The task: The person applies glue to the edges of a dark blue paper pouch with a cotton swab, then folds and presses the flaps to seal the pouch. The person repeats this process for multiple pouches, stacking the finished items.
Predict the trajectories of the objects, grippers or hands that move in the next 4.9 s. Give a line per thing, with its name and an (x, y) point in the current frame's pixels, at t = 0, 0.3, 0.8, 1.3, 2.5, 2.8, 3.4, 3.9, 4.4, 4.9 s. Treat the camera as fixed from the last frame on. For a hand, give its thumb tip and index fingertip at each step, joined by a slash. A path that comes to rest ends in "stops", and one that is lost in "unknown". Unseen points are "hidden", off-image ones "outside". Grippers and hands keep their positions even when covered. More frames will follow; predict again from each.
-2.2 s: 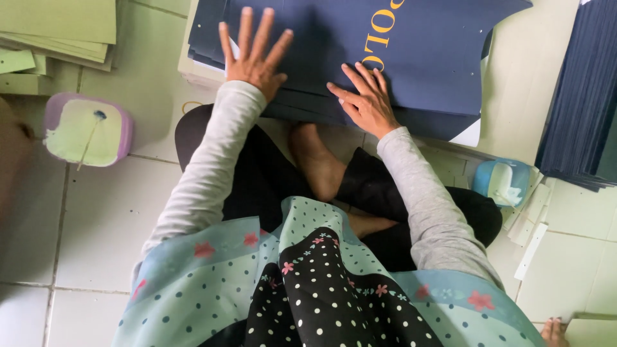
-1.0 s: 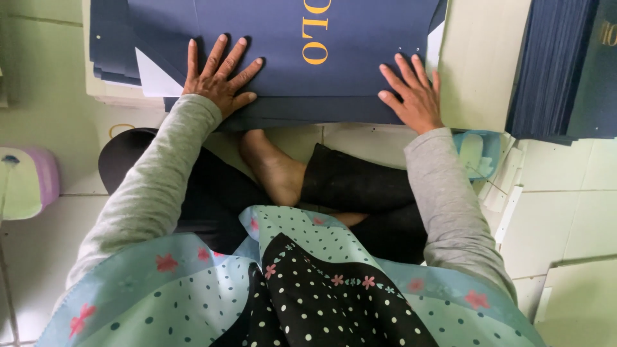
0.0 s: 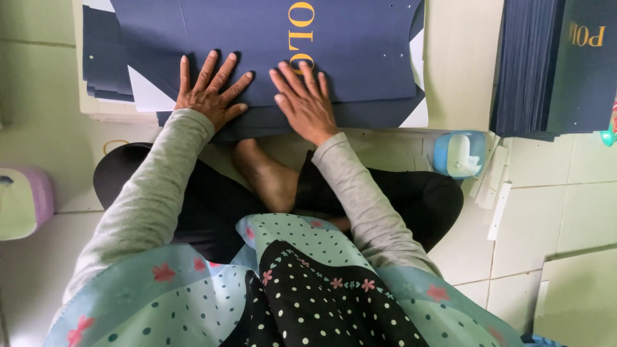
dark blue POLO paper pouch: (273, 43) (273, 41) (270, 40) (263, 35) (268, 33) (270, 26) (284, 36) (342, 48) (330, 45) (266, 29)
left hand: (246, 108)/(249, 72) (245, 106)/(247, 70) (188, 113)/(184, 74) (186, 113)/(180, 71) (191, 111)/(184, 70) (195, 105)/(189, 61) (210, 111)/(208, 101) (271, 124)/(271, 98) (300, 95)/(298, 56) (282, 111)/(284, 92)
right hand: (280, 97)/(278, 69) (377, 87)/(386, 65) (364, 97)/(371, 73) (199, 98)/(185, 67) (380, 90)/(396, 72) (300, 100)/(307, 72) (265, 111)/(241, 107) (426, 97)/(408, 97) (343, 22)/(345, 14) (320, 48)/(311, 34)

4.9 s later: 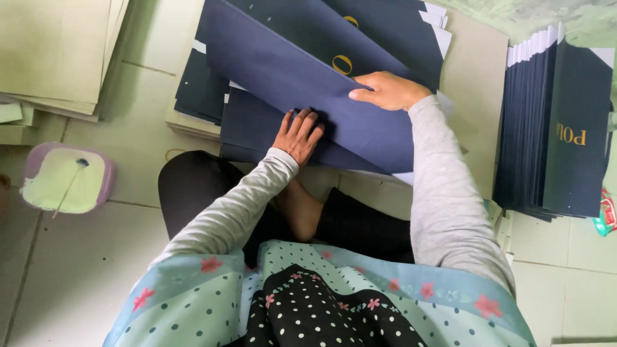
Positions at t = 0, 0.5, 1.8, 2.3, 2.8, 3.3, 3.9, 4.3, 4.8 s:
dark blue POLO paper pouch: (318, 77) (323, 58) (328, 74) (330, 76) (326, 83) (325, 81) (324, 80) (321, 84) (322, 86)
left hand: (316, 140)/(321, 125) (299, 129)/(299, 100) (264, 100)/(272, 88) (284, 106)/(287, 81) (300, 107)/(299, 77) (301, 108)/(299, 78) (300, 110)/(297, 79) (291, 102)/(295, 79) (292, 104)/(297, 81)
right hand: (358, 92)/(351, 84) (343, 105)/(323, 83) (323, 113)/(312, 96) (324, 115)/(313, 97) (328, 117)/(318, 100) (376, 129)/(369, 113) (401, 133)/(406, 111) (310, 106)/(315, 82) (394, 130)/(405, 111)

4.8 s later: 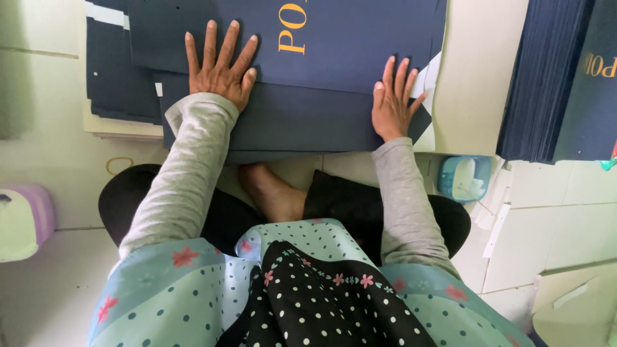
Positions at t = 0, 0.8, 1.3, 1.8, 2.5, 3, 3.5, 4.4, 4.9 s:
dark blue POLO paper pouch: (287, 39) (293, 21) (290, 17) (286, 12) (285, 9) (279, 11) (287, 21) (285, 17) (292, 23)
left hand: (250, 69)/(252, 36) (234, 56)/(233, 20) (179, 45)/(131, 13) (150, 50)/(133, 43) (181, 55)/(148, 44) (162, 39)/(145, 47) (160, 41)/(139, 50) (162, 40)/(141, 48) (186, 51)/(150, 30)
right hand: (380, 86)/(393, 61) (315, 68)/(326, 37) (317, 72)/(327, 42) (274, 68)/(277, 35) (222, 69)/(219, 33) (176, 65)/(169, 31) (327, 84)/(330, 56) (240, 76)/(235, 45) (401, 80)/(413, 65)

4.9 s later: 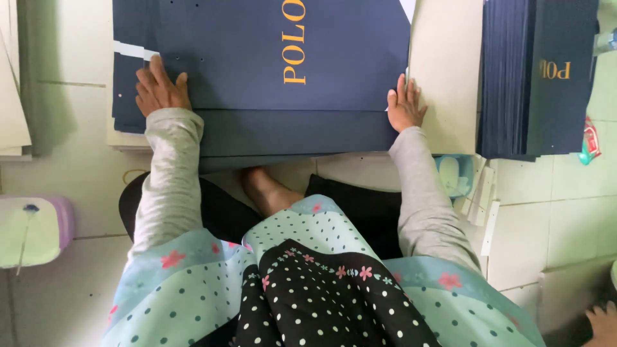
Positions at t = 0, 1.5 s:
dark blue POLO paper pouch: (287, 48) (314, 79)
left hand: (194, 79)/(162, 64) (303, 146)/(295, 138)
right hand: (391, 92)/(402, 78) (328, 147)/(328, 143)

